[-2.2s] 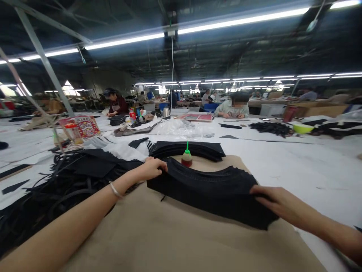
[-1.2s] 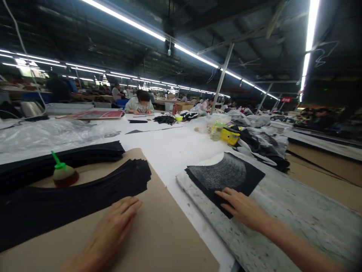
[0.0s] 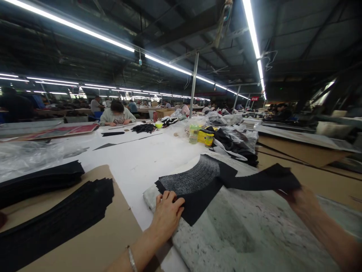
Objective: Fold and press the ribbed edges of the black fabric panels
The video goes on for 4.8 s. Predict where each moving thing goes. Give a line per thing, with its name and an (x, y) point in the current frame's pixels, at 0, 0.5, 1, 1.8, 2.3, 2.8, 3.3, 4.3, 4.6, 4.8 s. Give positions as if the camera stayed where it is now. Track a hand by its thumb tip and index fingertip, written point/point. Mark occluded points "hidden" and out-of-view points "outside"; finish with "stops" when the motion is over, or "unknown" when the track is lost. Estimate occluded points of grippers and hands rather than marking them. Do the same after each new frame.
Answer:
curved black fabric panel: (257, 181) (242, 199) (213, 233) hidden hidden hidden hidden hidden hidden hidden
left hand: (181, 206)/(185, 204) (181, 206)/(187, 204) (147, 239)/(157, 238) unknown

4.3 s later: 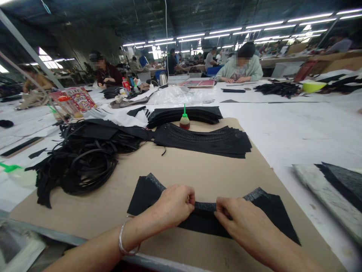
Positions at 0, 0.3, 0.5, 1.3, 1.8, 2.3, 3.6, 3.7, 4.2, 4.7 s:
left hand: (188, 207)/(193, 209) (187, 204)/(193, 208) (187, 204)/(192, 207) (186, 203)/(192, 208) (188, 203)/(191, 202) (198, 219)/(208, 218) (202, 224)/(216, 213) (204, 224)/(219, 213) (212, 223)/(225, 210) (215, 225)/(230, 213)
right hand: (222, 209)/(223, 221) (217, 207)/(221, 218) (217, 206)/(220, 217) (216, 206)/(219, 216) (215, 206)/(218, 213) (216, 207)/(220, 210) (222, 208)/(232, 207) (223, 207)/(234, 206) (253, 202)/(259, 206) (255, 203)/(260, 205)

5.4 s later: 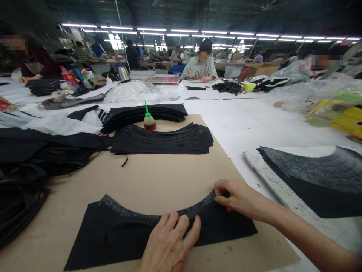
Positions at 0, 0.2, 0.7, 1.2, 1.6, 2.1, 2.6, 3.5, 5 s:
thin black fabric strip: (173, 218) (171, 218) (170, 218) (170, 218) (170, 218) (171, 218) (172, 219) (174, 221) (165, 222)
left hand: (190, 238)/(200, 216) (186, 236)/(196, 214) (182, 231)/(196, 214) (189, 232)/(196, 214) (185, 231)/(196, 215) (190, 237)/(196, 215) (154, 226)/(163, 215) (123, 217)/(128, 220) (116, 207)/(112, 201)
right hand: (218, 198)/(224, 201) (217, 197)/(222, 201) (216, 196)/(219, 194) (222, 190)/(221, 190) stops

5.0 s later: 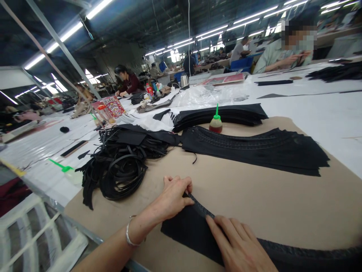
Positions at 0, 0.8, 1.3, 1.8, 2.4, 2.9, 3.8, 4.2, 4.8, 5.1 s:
curved black fabric panel: (263, 259) (263, 259) (263, 259) (263, 259) (249, 249) (244, 247) (228, 241) (221, 241) (218, 241) (212, 237)
thin black fabric strip: (260, 249) (251, 242) (253, 243) (253, 246) (249, 241) (244, 239) hidden hidden hidden hidden
left hand: (193, 202)/(190, 194) (182, 192)/(184, 188) (180, 187)/(182, 189) (176, 188)/(186, 183) (180, 191)/(185, 196) (173, 190)/(185, 198) (171, 207)/(182, 199) (171, 207)/(182, 199) (170, 207)/(182, 200) (166, 207)/(181, 197)
right hand: (230, 242)/(208, 219) (212, 233)/(197, 209) (211, 229)/(196, 209) (200, 216)/(193, 201) (195, 205)/(188, 203) (199, 214)/(187, 202) (196, 207)/(181, 194) (195, 201)/(180, 193) (185, 194)/(183, 194) (182, 189)/(183, 195)

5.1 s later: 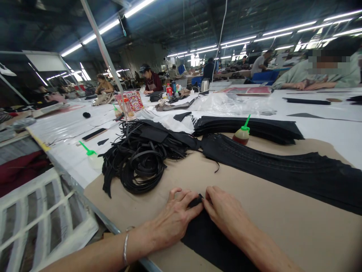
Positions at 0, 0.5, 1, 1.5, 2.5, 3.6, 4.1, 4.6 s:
curved black fabric panel: (243, 261) (246, 257) (247, 257) (247, 262) (240, 261) (242, 267) outside outside
left hand: (189, 213)/(207, 207) (191, 213)/(205, 207) (191, 213)/(205, 207) (192, 213)/(206, 207) (193, 213)/(206, 207) (192, 214)/(206, 206) (190, 210)/(208, 208) (201, 208)/(215, 209)
right hand: (206, 198)/(207, 204) (210, 196)/(208, 204) (213, 194)/(205, 197) (213, 216)/(202, 200) (213, 219)/(200, 203) (211, 213)/(197, 195) (228, 228)/(220, 214) (225, 224)/(219, 220)

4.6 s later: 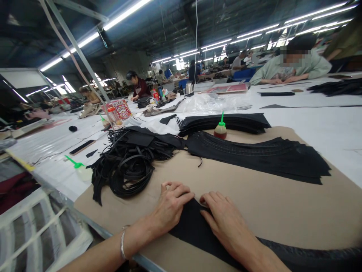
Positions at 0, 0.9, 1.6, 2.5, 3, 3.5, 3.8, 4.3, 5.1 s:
curved black fabric panel: (263, 255) (262, 256) (265, 263) (272, 269) (274, 269) outside outside outside outside
left hand: (183, 199)/(195, 197) (182, 202)/(196, 200) (194, 206)/(205, 206) (203, 209)/(214, 218) (203, 215)/(215, 221) (203, 223)/(220, 223) (204, 225)/(221, 223) (210, 235)/(234, 231) (238, 265)/(257, 254)
right hand: (205, 209)/(200, 207) (204, 210)/(203, 210) (206, 211)/(205, 209) (222, 224)/(216, 223) (227, 228)/(219, 229) (237, 234)/(227, 238) (245, 239)/(233, 244) (255, 246)/(245, 251) (264, 252)/(260, 262)

